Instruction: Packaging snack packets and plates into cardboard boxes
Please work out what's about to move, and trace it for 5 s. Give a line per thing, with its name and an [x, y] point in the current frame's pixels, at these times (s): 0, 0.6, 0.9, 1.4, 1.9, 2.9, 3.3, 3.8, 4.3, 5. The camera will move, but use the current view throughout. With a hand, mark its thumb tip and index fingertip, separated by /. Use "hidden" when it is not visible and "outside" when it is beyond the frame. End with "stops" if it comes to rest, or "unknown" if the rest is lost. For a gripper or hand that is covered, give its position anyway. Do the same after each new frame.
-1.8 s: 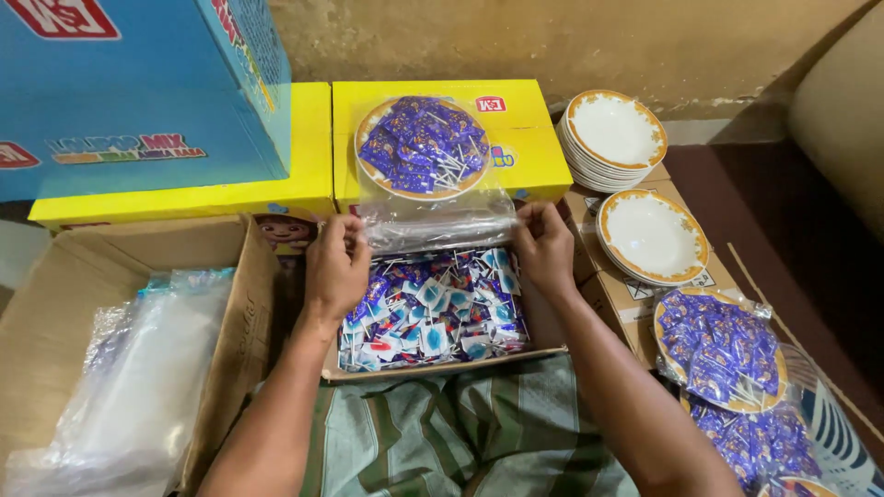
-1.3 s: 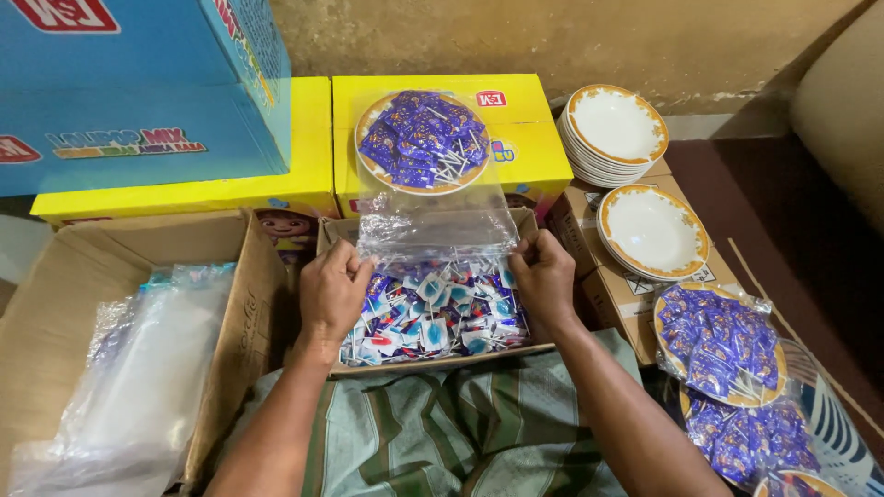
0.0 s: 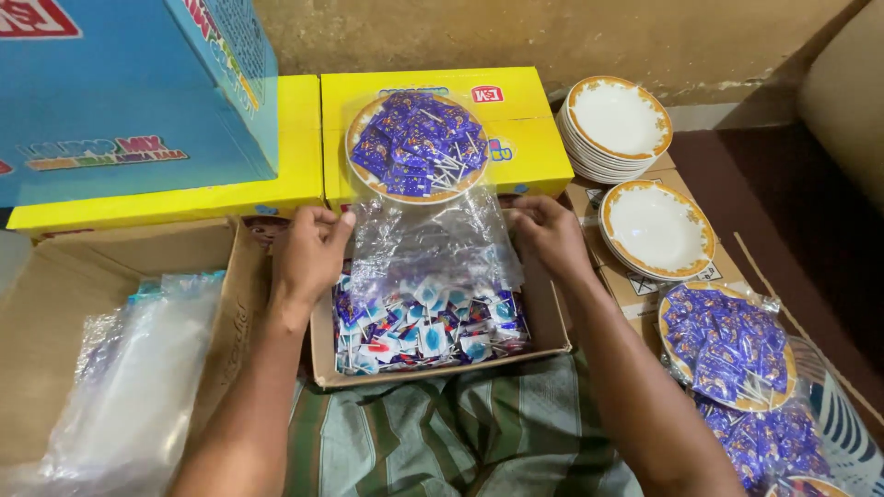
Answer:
bagged plate of purple lollipops: [417, 145] [415, 140] [417, 141] [431, 185] [424, 259] [439, 317] [458, 316] [717, 374] [816, 476] [795, 473]
left hand: [350, 216]/[335, 220] [370, 174]/[377, 199] [377, 176]/[372, 182] [353, 252]/[398, 274] [342, 260]/[370, 251] [352, 322]/[329, 274] [369, 324]/[374, 291] [592, 338]/[598, 313] [699, 422]/[706, 401] [702, 420]/[693, 399]
right hand: [507, 219]/[512, 204] [471, 169]/[473, 181] [465, 170]/[468, 172] [483, 214]/[487, 208] [488, 284]/[484, 273] [505, 283]/[499, 238] [535, 284]/[514, 269] [788, 368]/[758, 346] outside/[873, 461] [855, 475]/[842, 468]

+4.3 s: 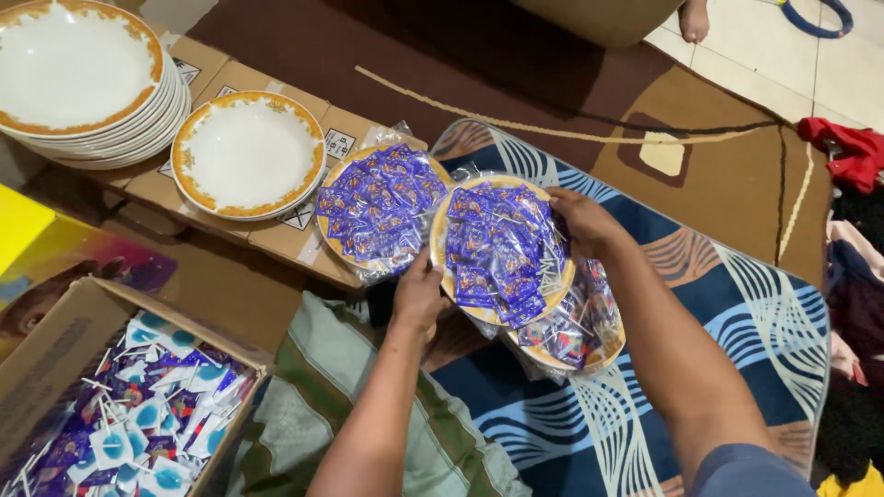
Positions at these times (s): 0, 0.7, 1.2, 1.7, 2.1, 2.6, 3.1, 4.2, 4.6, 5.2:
bagged plate of purple lollipops: [503, 250] [499, 257] [483, 236] stops
white plate with orange rim: [249, 153] [249, 153] [249, 153] [244, 166] [260, 151] outside outside outside stops
left hand: [439, 269]/[434, 246] [431, 274]/[419, 260] [240, 246]/[240, 244] [222, 226]/[222, 222] [250, 217]/[247, 208] outside outside outside outside outside
right hand: [544, 204]/[531, 191] [539, 201]/[535, 199] [397, 162]/[394, 158] [308, 165]/[323, 142] [312, 140]/[319, 127] [152, 212]/[144, 180] outside [162, 403]/[163, 398] [144, 418]/[155, 409] outside

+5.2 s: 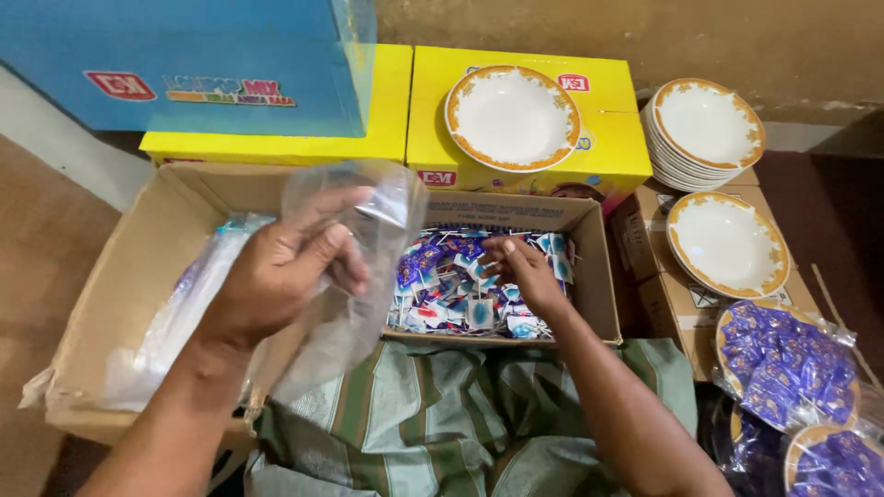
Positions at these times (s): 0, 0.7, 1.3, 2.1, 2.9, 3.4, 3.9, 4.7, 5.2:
white plate with orange rim: [512, 119] [512, 119] [512, 119] [512, 119] [512, 119] [520, 124] [578, 296] [535, 309] [502, 304]
clear plastic bag: [345, 262] [466, 251] [417, 246] [408, 206] [403, 222] [396, 227] [390, 231] [384, 225] [382, 224]
left hand: [344, 235]/[369, 195] [383, 235]/[410, 245] [351, 214]/[350, 223] [289, 184]/[296, 167] [443, 281]/[441, 304] [427, 278]/[431, 286] [414, 269]/[420, 281] [423, 270]/[416, 283] [430, 272]/[423, 266]
right hand: [508, 242]/[483, 244] [587, 248]/[590, 238] [534, 284]/[535, 284] [527, 276]/[535, 269] [520, 229]/[517, 227] [547, 163]/[558, 161] [639, 295]/[617, 294] [594, 308]/[575, 285] [560, 321]/[551, 291]

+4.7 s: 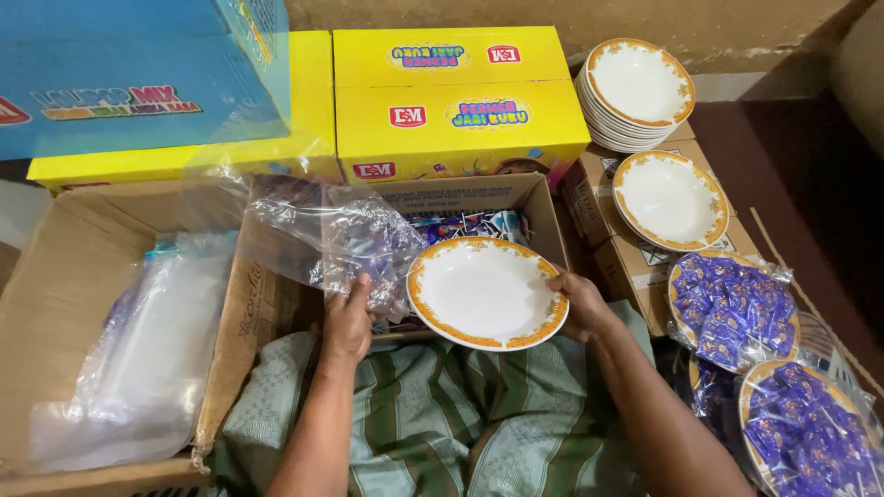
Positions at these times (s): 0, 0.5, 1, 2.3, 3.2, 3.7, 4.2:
white plate with orange rim: [488, 293] [452, 293] [432, 300] [446, 306] [447, 300] stops
clear plastic bag: [320, 228] [317, 227] [301, 226] [435, 215] [439, 249] [444, 253] [449, 258]
left hand: [368, 269]/[365, 282] [375, 270]/[368, 265] [359, 287]/[357, 284] [373, 292]/[376, 293] [389, 305]/[378, 291] [380, 299]/[375, 298] [387, 303]/[381, 302]
right hand: [546, 282]/[527, 261] [514, 301]/[503, 271] [510, 256]/[500, 264] [505, 266]/[510, 268] [513, 285]/[518, 282] [512, 287]/[513, 284] [518, 284]/[520, 281]

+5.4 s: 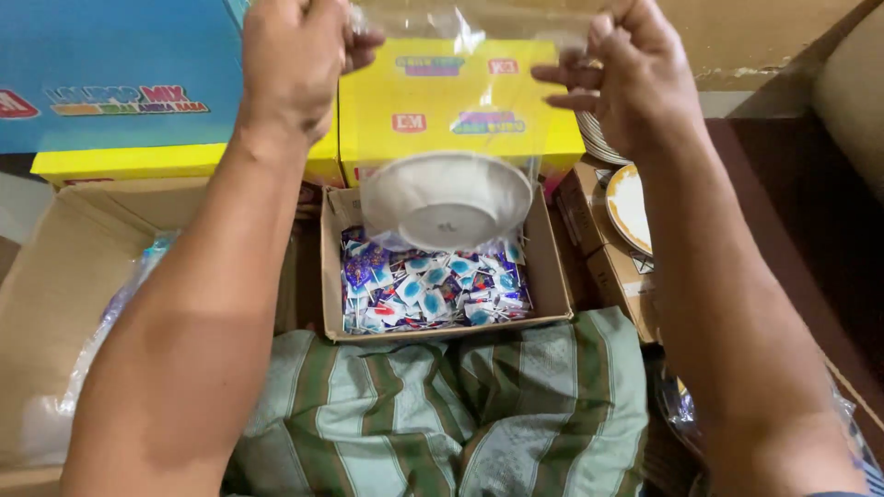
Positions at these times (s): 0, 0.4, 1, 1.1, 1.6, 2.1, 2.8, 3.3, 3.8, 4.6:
white plate with orange rim: [446, 200] [445, 46] [435, 121] stops
clear plastic bag: [449, 131] [450, 19] [440, 155] [438, 157] [438, 161] [436, 151] stops
left hand: outside/[354, 2] outside/[349, 6] [386, 173]/[366, 173] [418, 198]/[373, 164] [404, 236]/[404, 236] [366, 185]/[376, 189] [404, 216]/[395, 205] [406, 222]/[405, 222] [372, 181]/[366, 179] [381, 204]/[384, 198]
right hand: [595, 21]/[599, 31] outside [515, 175]/[532, 162] [520, 184]/[525, 176] [531, 216]/[519, 206] [502, 174]/[502, 191] [519, 212]/[532, 194] [518, 182]/[520, 171] [520, 165]/[512, 175] [518, 182]/[518, 170]

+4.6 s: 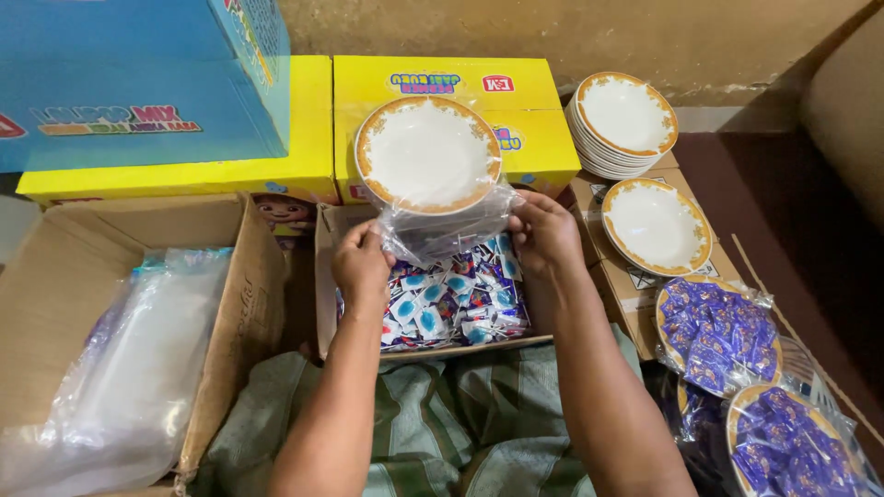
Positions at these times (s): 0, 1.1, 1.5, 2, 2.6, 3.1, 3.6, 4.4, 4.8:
left hand: [376, 229]/[379, 223] [383, 178]/[377, 186] [396, 181]/[385, 190] [412, 171]/[400, 167] [399, 199]/[371, 185] [404, 302]/[394, 301] [425, 347]/[432, 300] [406, 311]/[417, 305] [399, 308]/[403, 302]
right hand: [515, 207]/[515, 195] [510, 183]/[511, 186] [500, 168]/[493, 169] [461, 214]/[458, 212] [478, 233]/[472, 228] [474, 293]/[478, 286] [459, 317]/[448, 274] [481, 290]/[480, 290] [464, 316]/[473, 314]

